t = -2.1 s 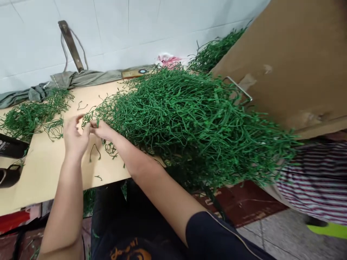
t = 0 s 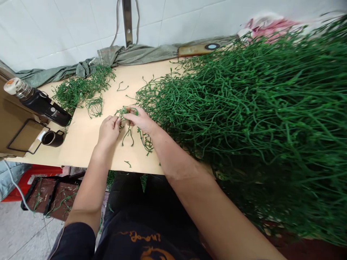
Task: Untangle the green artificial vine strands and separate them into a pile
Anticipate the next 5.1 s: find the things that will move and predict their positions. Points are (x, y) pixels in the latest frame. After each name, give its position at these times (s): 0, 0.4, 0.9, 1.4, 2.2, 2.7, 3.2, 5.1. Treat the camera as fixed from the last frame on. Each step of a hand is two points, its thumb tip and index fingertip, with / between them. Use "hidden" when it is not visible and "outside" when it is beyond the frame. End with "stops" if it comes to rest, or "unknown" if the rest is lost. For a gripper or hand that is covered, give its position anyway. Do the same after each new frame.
small tangle of green vine strands: (124, 116) (124, 119) (130, 108) (130, 115) (127, 118) (129, 111) (133, 108) (126, 118)
left hand: (120, 119)/(120, 126) (116, 119)/(114, 129) (151, 132)/(146, 147) (122, 116)/(121, 117) (133, 126)/(124, 140) (140, 141)/(128, 157) (131, 108)/(131, 103) (114, 115)/(113, 122)
right hand: (121, 115)/(125, 113) (125, 118)/(130, 118) (125, 110)/(133, 113) (123, 114)/(131, 114) (129, 117)/(130, 117) (129, 110)/(130, 111) unknown

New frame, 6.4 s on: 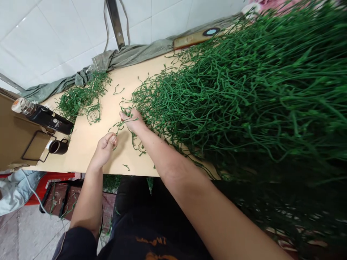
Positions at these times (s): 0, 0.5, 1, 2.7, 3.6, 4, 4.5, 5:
small tangle of green vine strands: (125, 117) (128, 111) (126, 109) (124, 110) (120, 117) (124, 118) (127, 116) (132, 104)
left hand: (117, 135)/(114, 145) (97, 134)/(98, 146) (130, 113)/(128, 103) (113, 128)/(112, 140) (114, 127)/(112, 135) (117, 128)/(115, 137) (125, 135)/(122, 146) (115, 128)/(115, 140)
right hand: (119, 113)/(124, 118) (122, 104)/(125, 112) (128, 94)/(124, 111) (127, 101)/(129, 109) (115, 124)/(113, 112) (119, 114)/(119, 115) (127, 109)/(129, 111) (129, 104)/(132, 106)

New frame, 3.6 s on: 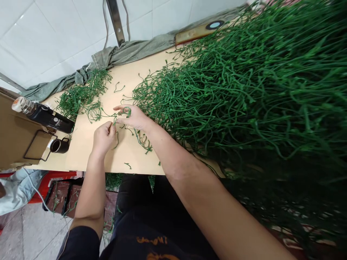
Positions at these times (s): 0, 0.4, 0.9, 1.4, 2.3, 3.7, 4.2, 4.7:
small tangle of green vine strands: (120, 116) (124, 116) (128, 114) (133, 101) (132, 102) (130, 111) (135, 105) (136, 112)
left hand: (114, 126)/(113, 133) (117, 127)/(116, 135) (126, 133)/(123, 145) (116, 126)/(116, 138) (128, 108)/(126, 120) (129, 120)/(131, 125) (175, 156)/(163, 166) (155, 165)/(151, 165)
right hand: (116, 122)/(113, 110) (119, 112)/(120, 113) (128, 107)/(129, 109) (130, 102)/(133, 104) (124, 100)/(131, 106) (123, 105)/(128, 111) (133, 96)/(134, 104) (135, 85)/(121, 99)

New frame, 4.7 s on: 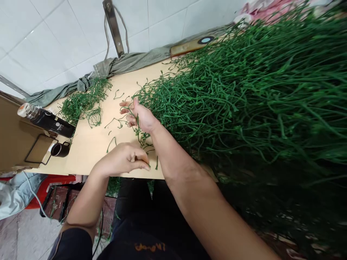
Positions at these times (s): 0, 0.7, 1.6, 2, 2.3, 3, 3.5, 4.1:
looped bunch of green vine strands: (94, 117) (94, 117) (94, 117) (94, 117) (95, 117) (103, 122) (114, 117) (112, 119)
left hand: (152, 169)/(148, 168) (136, 137)/(134, 133) unknown
right hand: (134, 93)/(120, 106) (144, 85)/(122, 101) (117, 122)/(117, 119) (119, 121)/(118, 123) (119, 119)/(119, 122) (118, 118)/(117, 118) (115, 125)/(120, 128) (117, 124)/(120, 127)

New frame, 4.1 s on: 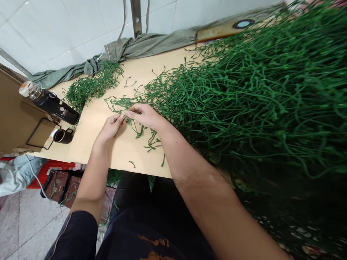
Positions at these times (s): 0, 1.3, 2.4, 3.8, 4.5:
looped bunch of green vine strands: (123, 108) hidden (126, 107) (125, 109) (140, 97)
left hand: (128, 114)/(124, 125) (153, 94)/(147, 83) (127, 105)/(122, 121) (132, 121)/(134, 127) (131, 124)/(128, 135)

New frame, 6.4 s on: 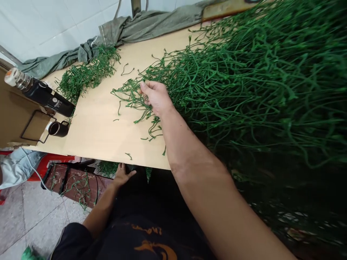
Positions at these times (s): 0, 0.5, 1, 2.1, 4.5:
looped bunch of green vine strands: (130, 93) (131, 95) (122, 89) hidden (132, 90)

